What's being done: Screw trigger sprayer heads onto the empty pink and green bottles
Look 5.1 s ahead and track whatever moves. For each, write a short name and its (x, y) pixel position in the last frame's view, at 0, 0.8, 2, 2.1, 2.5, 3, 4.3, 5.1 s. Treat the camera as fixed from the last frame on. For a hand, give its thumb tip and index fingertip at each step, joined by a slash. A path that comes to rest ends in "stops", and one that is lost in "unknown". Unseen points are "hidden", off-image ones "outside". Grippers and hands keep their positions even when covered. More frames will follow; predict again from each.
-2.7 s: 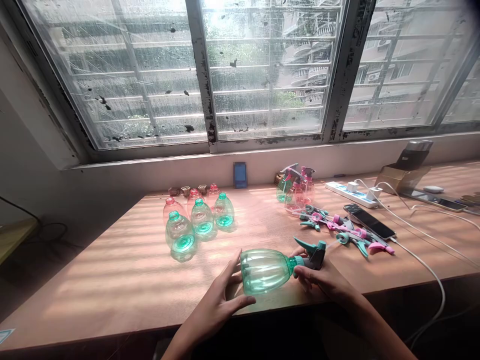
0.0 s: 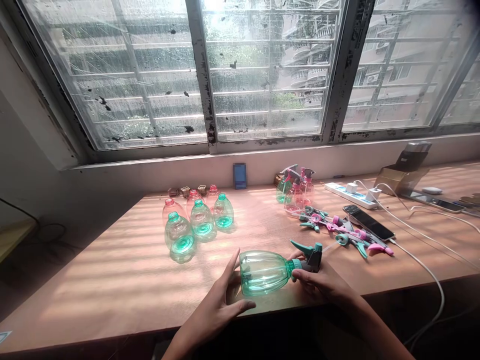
left hand: (252, 302)/(240, 248) (252, 300)/(241, 250) (251, 308)/(242, 251) (250, 307)/(240, 250) (252, 308)/(243, 252) (252, 302)/(242, 250) (253, 289)/(252, 258) (254, 303)/(243, 253)

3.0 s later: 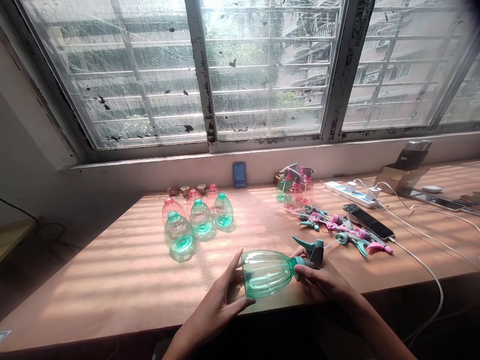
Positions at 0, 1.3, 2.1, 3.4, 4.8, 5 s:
left hand: (251, 301)/(241, 249) (251, 288)/(251, 257) (253, 302)/(242, 252) (253, 303)/(240, 248) stops

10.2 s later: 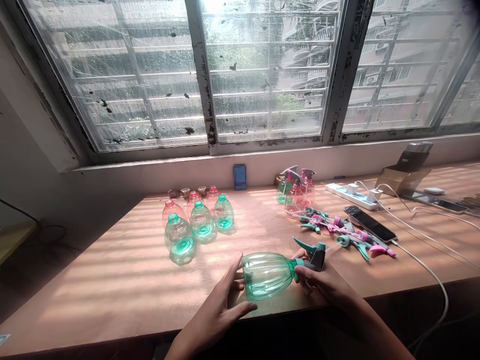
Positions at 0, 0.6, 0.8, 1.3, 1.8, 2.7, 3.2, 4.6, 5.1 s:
teal and grey sprayer head: (313, 256) (314, 257) (314, 256) (312, 257) (312, 257) (311, 258) (310, 259) (311, 258) (312, 268)
right hand: (295, 266)/(296, 265) (297, 267)/(298, 268) (296, 266)/(298, 268) (295, 270)/(295, 267) (295, 271)/(296, 268) (295, 271)/(294, 268) (294, 273)/(295, 268) (294, 269)/(294, 269) (291, 282)/(288, 273)

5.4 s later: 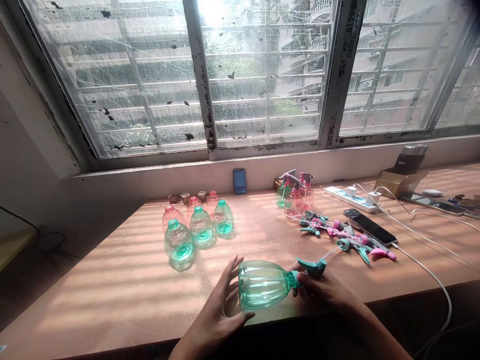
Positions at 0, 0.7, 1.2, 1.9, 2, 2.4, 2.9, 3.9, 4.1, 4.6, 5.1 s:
green plastic bottle: (264, 285) (257, 279) (257, 273) (251, 284) (251, 284) (251, 283) (257, 284) (276, 191) (278, 196) (275, 201) (274, 202)
teal and grey sprayer head: (312, 269) (297, 260) (302, 260) (295, 268) (293, 265) (290, 260) (293, 255) (271, 167) (273, 171) (272, 178) (271, 180)
left hand: (253, 315)/(239, 256) (249, 305)/(235, 257) (243, 309)/(231, 254) (248, 301)/(237, 264) (250, 301)/(237, 265) (249, 302)/(236, 264) (255, 315)/(241, 264) (253, 300)/(247, 260) (251, 301)/(248, 264) (250, 305)/(248, 266) (217, 265)/(214, 247)
right hand: (296, 272)/(292, 282) (294, 262)/(284, 266) (299, 265)/(288, 261) (291, 272)/(279, 261) (289, 272)/(279, 266) (287, 266)/(281, 268) (289, 260)/(282, 262) (272, 169)/(272, 167) (272, 174)/(274, 172) (272, 183)/(275, 177) (296, 233)/(296, 223)

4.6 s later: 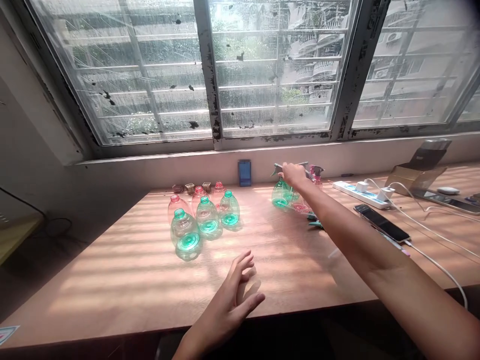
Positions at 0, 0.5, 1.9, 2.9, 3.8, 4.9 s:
green plastic bottle: (185, 234) (185, 234) (243, 264) (255, 277) (260, 269) (268, 271)
teal and grey sprayer head: (369, 244) (369, 244) (319, 244) (331, 246) (307, 272) (315, 283)
left hand: (260, 296)/(256, 259) (225, 256)/(221, 238) (250, 281)/(237, 245) (260, 311)/(248, 255) (262, 292)/(243, 245) (257, 296)/(243, 247)
right hand: (279, 174)/(282, 169) (305, 227)/(305, 216) (315, 247)/(311, 236) (321, 245)/(325, 230) (300, 264)/(291, 263) (299, 278)/(295, 272)

